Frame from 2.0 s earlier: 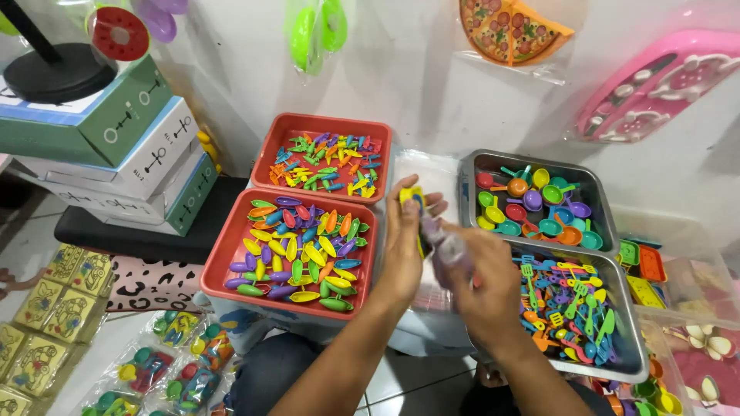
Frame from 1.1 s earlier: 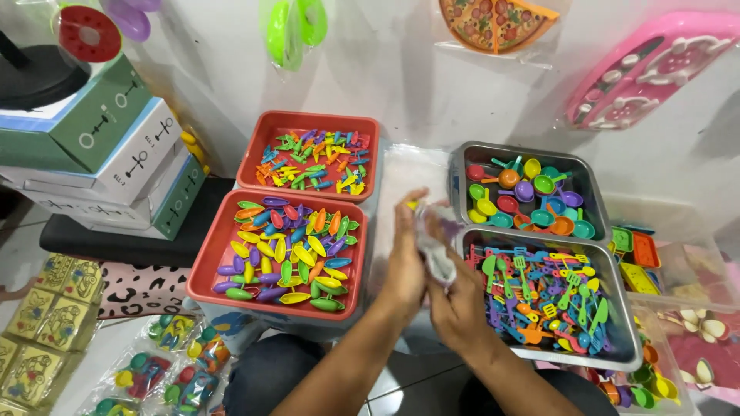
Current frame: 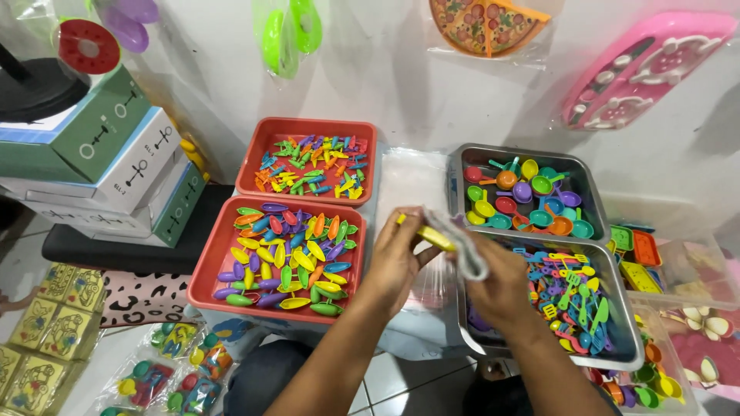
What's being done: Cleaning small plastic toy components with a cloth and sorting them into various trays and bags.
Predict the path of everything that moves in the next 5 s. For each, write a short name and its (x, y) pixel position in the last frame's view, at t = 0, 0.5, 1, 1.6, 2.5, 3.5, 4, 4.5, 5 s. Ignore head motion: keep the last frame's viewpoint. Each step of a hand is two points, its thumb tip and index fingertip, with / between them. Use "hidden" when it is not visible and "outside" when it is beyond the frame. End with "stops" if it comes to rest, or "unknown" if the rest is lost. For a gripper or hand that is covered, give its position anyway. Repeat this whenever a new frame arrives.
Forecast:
purple and grey cloth: (461, 247) (508, 232) (445, 235) (455, 230) (500, 220) (453, 235) (482, 233) (488, 234) (447, 247)
yellow toy stove with blue burners: (432, 236) (470, 258) (422, 201) (430, 203) (429, 228) (426, 213) (444, 239) (447, 242) (431, 208)
left hand: (417, 212)/(422, 215) (454, 238)/(476, 256) (402, 209)/(424, 186) (419, 216)/(439, 187) (416, 213)/(427, 188) (420, 221)/(447, 201) (426, 219)/(446, 214) (432, 214)/(459, 224) (415, 216)/(447, 216)
right hand: (458, 266)/(456, 238) (488, 219)/(497, 217) (443, 271)/(430, 233) (455, 268)/(442, 223) (493, 222)/(499, 218) (444, 262)/(436, 230) (471, 239)/(487, 206) (479, 233)/(477, 203) (442, 279)/(429, 251)

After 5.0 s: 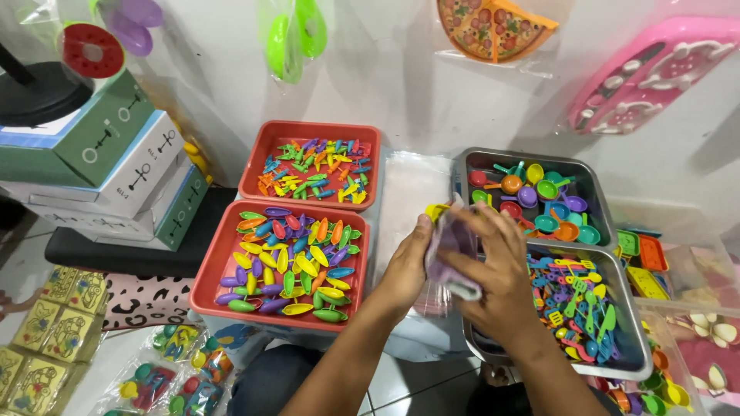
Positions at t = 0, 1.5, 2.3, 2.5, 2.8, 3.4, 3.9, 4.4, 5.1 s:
purple and grey cloth: (452, 252) (443, 267) (454, 275) (440, 279) (472, 265) (485, 262) (445, 268) (481, 255) (523, 222)
yellow toy stove with blue burners: (436, 213) (420, 217) (404, 218) (423, 220) (422, 225) (424, 232) (437, 220) (435, 238) (436, 201)
left hand: (419, 221)/(452, 221) (401, 219)/(423, 186) (381, 208)/(404, 174) (400, 217)/(421, 185) (401, 214)/(425, 180) (402, 217)/(424, 187) (420, 215)/(444, 196) (414, 214)/(438, 198) (437, 217)/(438, 184)
right hand: (447, 284)/(434, 256) (438, 279)/(430, 259) (455, 269)/(449, 254) (422, 288)/(421, 264) (474, 259)/(476, 246) (483, 251)/(489, 240) (436, 282)/(432, 265) (470, 252)/(472, 233) (546, 214)/(550, 198)

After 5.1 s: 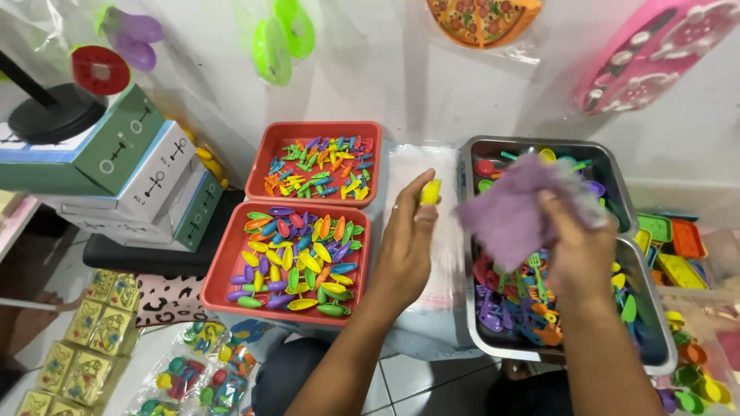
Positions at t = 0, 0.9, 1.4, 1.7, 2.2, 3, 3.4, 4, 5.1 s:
purple and grey cloth: (526, 210) (498, 265) (432, 218) (428, 218) (400, 217) (411, 213) (411, 217) (425, 234) (446, 233)
yellow toy stove with blue burners: (430, 193) (425, 221) (422, 234) stops
small green toy pot: hidden hidden hidden hidden hidden (723, 286) (629, 266) (452, 227) (468, 215)
left hand: (428, 210)/(431, 176) (493, 251)/(480, 244) (414, 203)/(417, 204) (420, 210)/(419, 193) (398, 212)/(403, 195) (427, 213)/(414, 195) (410, 204)/(418, 213) (433, 222)/(446, 222) (455, 223)/(451, 258)
right hand: (549, 200)/(553, 184) (512, 245)/(519, 231) (730, 248)/(705, 297) outside (709, 357)/(718, 359) (729, 282)/(732, 266) (441, 216)/(423, 195) (446, 240)/(453, 213) (463, 230)/(467, 201)

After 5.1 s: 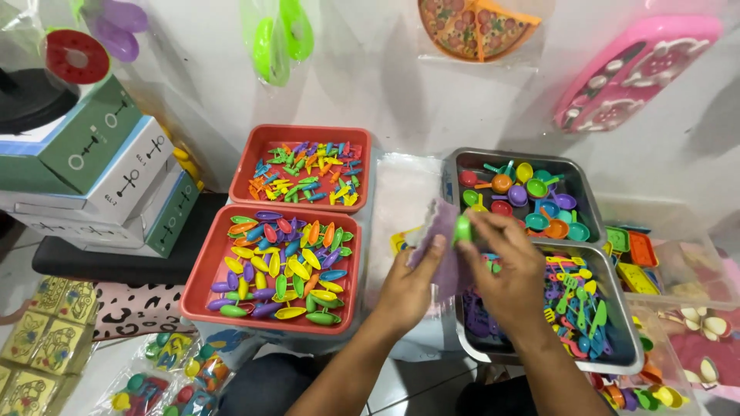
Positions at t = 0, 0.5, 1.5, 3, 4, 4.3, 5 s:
purple and grey cloth: (441, 245) (435, 244) (440, 231) (449, 263) (455, 261) (457, 275) (456, 245)
small green toy pot: (464, 229) (448, 243) (462, 246) hidden hidden hidden hidden
left hand: (450, 236)/(444, 270) (429, 233)/(445, 261) (442, 239)/(441, 291) (445, 238)/(450, 242) (455, 255)/(455, 233) (458, 259)/(461, 250) (460, 257)/(450, 235)
right hand: (458, 243)/(464, 215) (438, 255)/(444, 229) (447, 252)/(470, 233) (452, 267)/(477, 226) (450, 257)/(467, 227) (456, 268)/(477, 243) (488, 250)/(491, 253)

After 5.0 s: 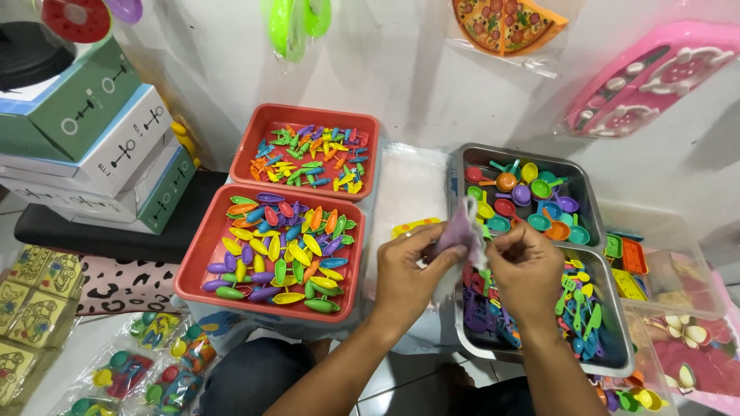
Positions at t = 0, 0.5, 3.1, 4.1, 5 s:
purple and grey cloth: (461, 239) (437, 234) (432, 225) (445, 230) (464, 256)
small green toy pot: hidden (467, 223) (446, 209) hidden hidden
left hand: (466, 252)/(456, 230) (440, 232)/(441, 227) (432, 224)/(435, 212) (439, 236)/(448, 226) (464, 255)/(459, 235)
right hand: (490, 247)/(493, 250) (469, 245)/(473, 249) unknown

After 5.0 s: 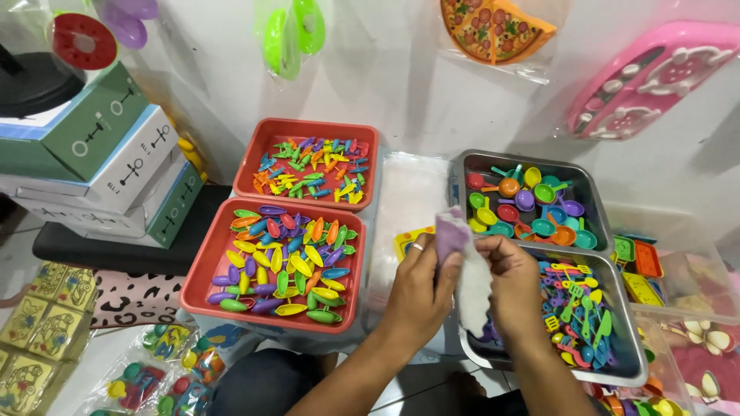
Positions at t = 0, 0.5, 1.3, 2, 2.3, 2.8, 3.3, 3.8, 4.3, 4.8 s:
purple and grey cloth: (461, 263) (477, 259) (464, 253) (438, 242) (444, 243) (463, 244) (464, 250) (421, 222) (369, 213) (433, 242)
small green toy pot: hidden hidden hidden (468, 241) (465, 229) (470, 232) (475, 234) (481, 237) (428, 225) (378, 213)
left hand: (461, 262)/(457, 242) (471, 273)/(467, 238) (465, 265)/(466, 261) (442, 242)/(436, 243) (450, 252)/(448, 243) (455, 260)/(463, 255) (451, 259)/(469, 254) (389, 218)/(403, 206) (353, 202)/(360, 200) (420, 248)/(425, 225)
right hand: (469, 265)/(470, 253) (476, 276)/(481, 245) (487, 261)/(486, 245) (467, 254)/(475, 230) (467, 256)/(476, 226) (480, 246)/(479, 229) (474, 247)/(475, 234) (494, 233)/(489, 222) (424, 212)/(420, 206) (435, 249)/(447, 220)

